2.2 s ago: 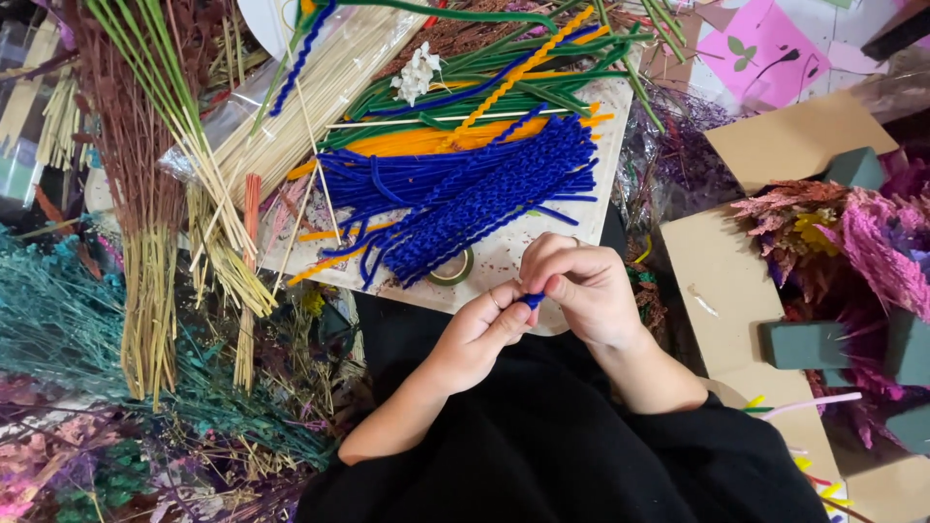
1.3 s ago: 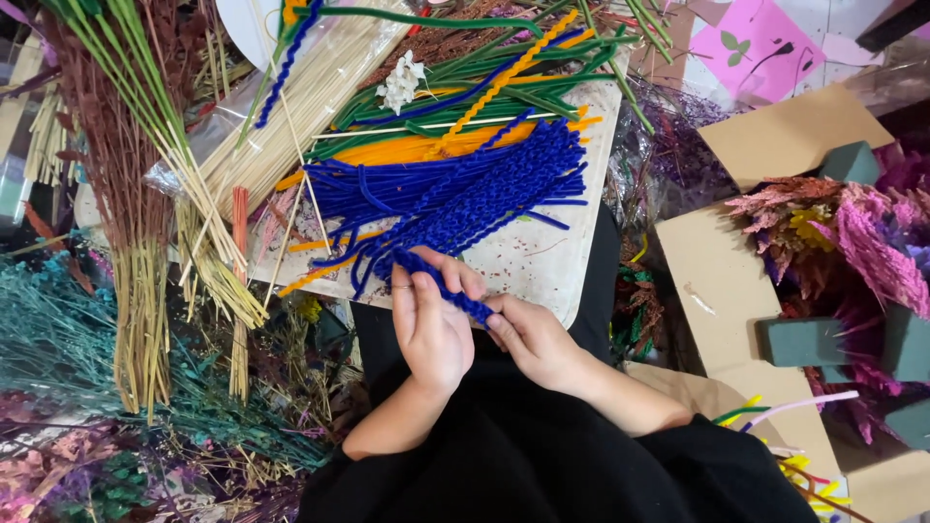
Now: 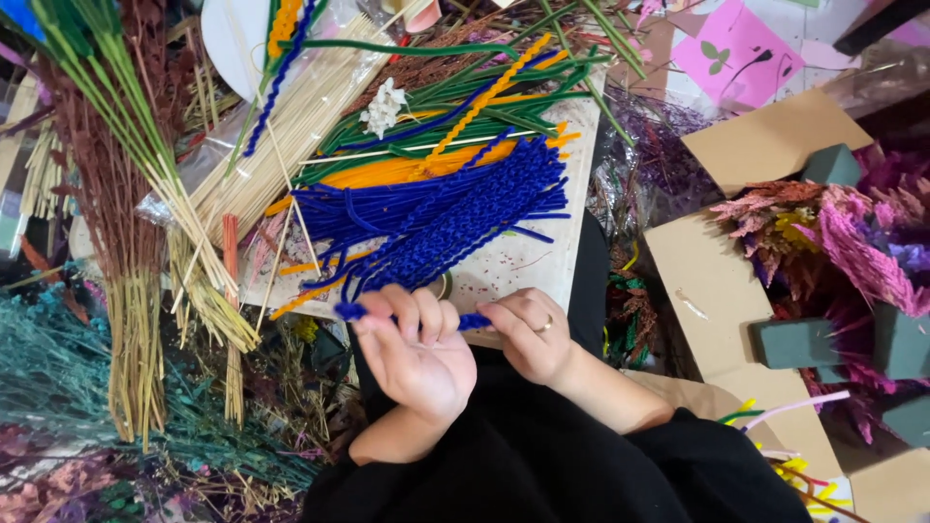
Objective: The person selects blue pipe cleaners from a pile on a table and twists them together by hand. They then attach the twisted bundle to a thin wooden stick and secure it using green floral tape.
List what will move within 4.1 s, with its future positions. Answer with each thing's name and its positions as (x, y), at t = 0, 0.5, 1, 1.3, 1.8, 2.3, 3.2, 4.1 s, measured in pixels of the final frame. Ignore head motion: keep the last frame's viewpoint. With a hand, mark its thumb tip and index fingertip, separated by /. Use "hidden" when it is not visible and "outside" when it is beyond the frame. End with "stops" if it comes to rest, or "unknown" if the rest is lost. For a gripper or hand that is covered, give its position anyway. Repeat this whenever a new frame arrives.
twisted blue pipe cleaner bundle: (414, 315) (404, 327) (404, 331) (402, 334) (482, 326) (484, 332) hidden (401, 295)
left hand: (358, 318)/(387, 312) (331, 328)/(364, 321) (302, 342)/(348, 327) (298, 334)/(344, 336) (488, 350)/(483, 298) (479, 342)/(471, 334) (466, 331)/(479, 334) (396, 308)/(410, 317)
right hand: (482, 317)/(479, 304) (473, 321)/(474, 312) (469, 324)/(472, 315) (466, 330)/(469, 322) (495, 330)/(496, 310) (499, 337)/(499, 322) (478, 327)/(472, 317) outside

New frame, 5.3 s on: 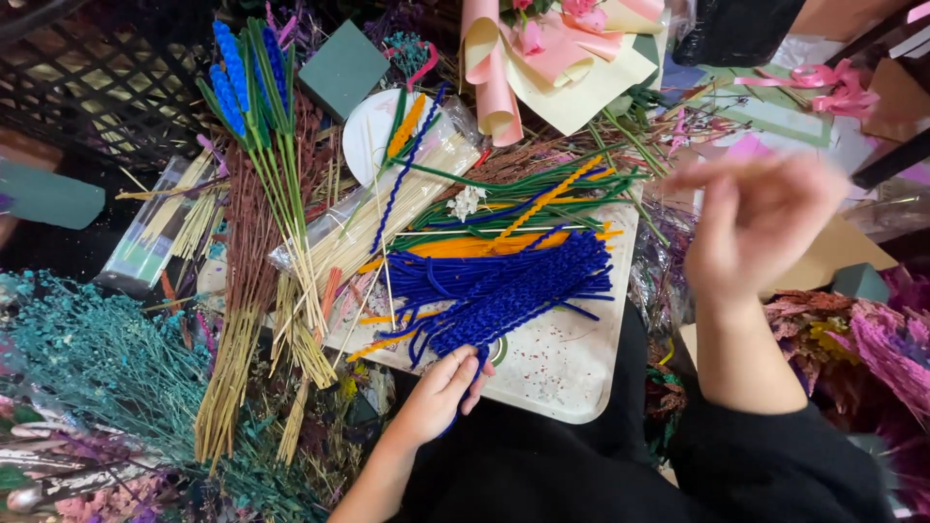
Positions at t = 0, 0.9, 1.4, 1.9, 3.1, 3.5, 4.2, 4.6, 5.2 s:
twisted blue pipe cleaner bundle: (474, 372) (519, 344) (515, 343) (515, 345) (507, 350) (523, 347) (519, 371) (513, 364) (467, 323)
thin wooden stick: hidden (694, 234) (690, 245) (666, 234) (676, 259) (670, 271) (666, 321) (652, 329) (597, 437)
left hand: (473, 362)/(491, 373) (509, 335)/(527, 347) (507, 330)/(512, 365) (509, 335)/(516, 368) (521, 375)/(512, 322) (523, 358)/(523, 341) (512, 379)/(517, 370) (497, 370)/(499, 370) (432, 322)/(459, 274)
right hand: (720, 173)/(775, 166) (529, 335)/(535, 331) (529, 331)/(537, 331) (513, 345)/(524, 340) (529, 331)/(544, 328) (525, 337)/(538, 335) (521, 356)/(536, 352) (519, 365)/(528, 360) (517, 358)/(515, 382)

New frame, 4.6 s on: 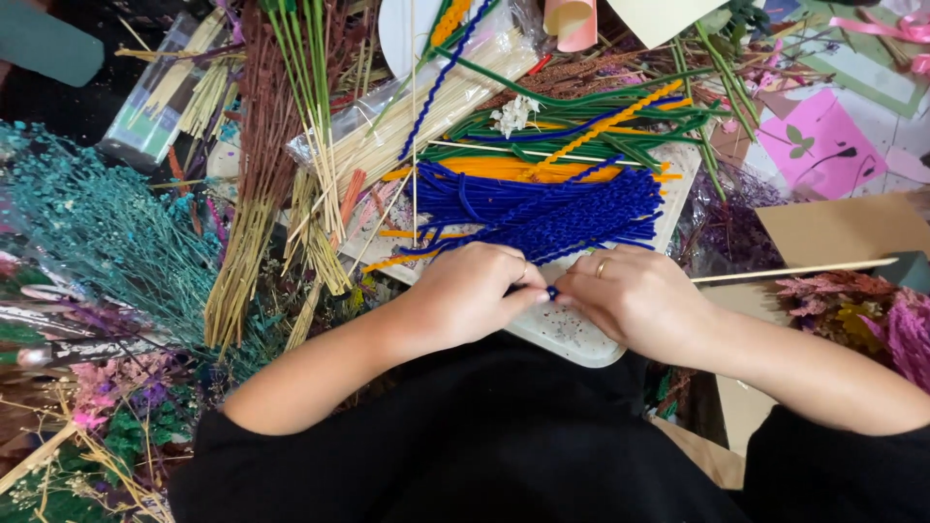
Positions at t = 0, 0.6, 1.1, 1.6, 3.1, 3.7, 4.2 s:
twisted blue pipe cleaner bundle: (551, 292) (507, 242) (516, 237) (570, 169) (737, 238) (614, 199) (469, 234)
thin wooden stick: (719, 278) (617, 379) (585, 380) (554, 307) (449, 322) (392, 306) hidden
left hand: (532, 296)/(533, 297) (479, 231)/(512, 184) (500, 190)/(529, 199) (560, 257)/(562, 236) (584, 282)/(598, 277) (510, 246)/(508, 248) (430, 298)/(429, 291)
right hand: (558, 294)/(568, 291) (548, 289)/(541, 312) (545, 295)/(533, 321) (567, 243)/(540, 276) (609, 273)/(584, 265) (546, 256)/(549, 194) (507, 318)/(512, 304)

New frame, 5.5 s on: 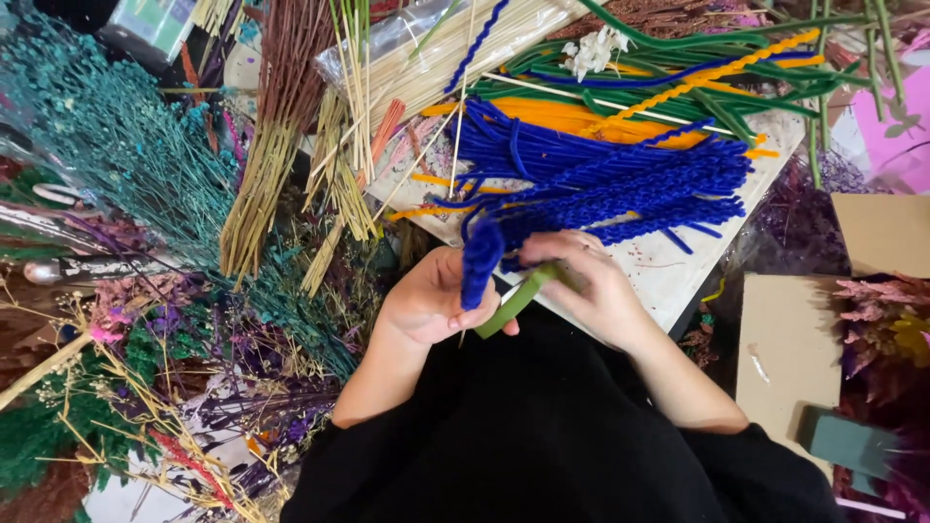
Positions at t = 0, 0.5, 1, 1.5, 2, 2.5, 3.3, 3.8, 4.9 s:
twisted blue pipe cleaner bundle: (480, 259) (188, 324) (95, 229) (482, 96) (633, 75) (662, 126) (667, 171) (669, 175) (713, 200)
thin wooden stick: (462, 334) (408, 301) (359, 271) (488, 262) (490, 224) (495, 256) (504, 312) (497, 315) (494, 309)
green floral tape roll: (511, 304) (458, 292) (371, 231) (522, 214) (538, 176) (538, 189) stops
left hand: (468, 307)/(473, 301) (335, 344)/(354, 321) (221, 242)/(228, 239) (477, 187)/(486, 164) (543, 150)/(548, 146) (584, 207)/(581, 197) (585, 244)/(585, 232) (582, 245)/(579, 234) (596, 263)/(602, 251)
right hand: (536, 282)/(528, 250) (638, 249)/(627, 240) (723, 334)/(708, 323) outside outside (666, 234)/(673, 209) (594, 245)/(601, 240) (599, 242)/(600, 237) (595, 256)/(609, 253)

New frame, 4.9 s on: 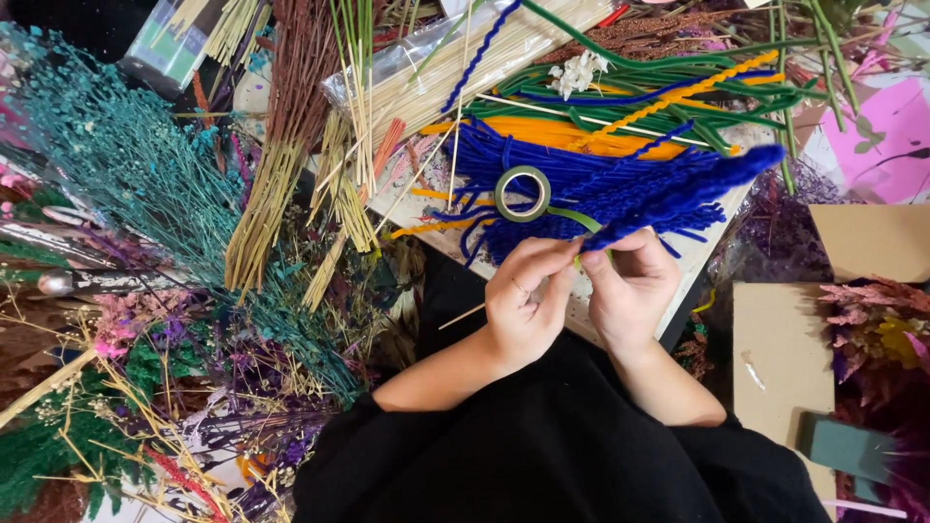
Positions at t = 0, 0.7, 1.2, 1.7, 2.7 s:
twisted blue pipe cleaner bundle: (683, 196) (716, 261) (719, 244) (669, 244) (684, 251)
thin wooden stick: (482, 307) (471, 294) (471, 308) (438, 324) hidden
left hand: (576, 258)/(581, 245) (578, 263)/(580, 252) (581, 270)/(588, 265) (560, 277)/(565, 274) (571, 288)/(582, 288)
right hand: (578, 254)/(592, 253) (590, 267)/(600, 267) (599, 264)/(601, 264) (579, 272)/(586, 271) (588, 294)/(591, 290)

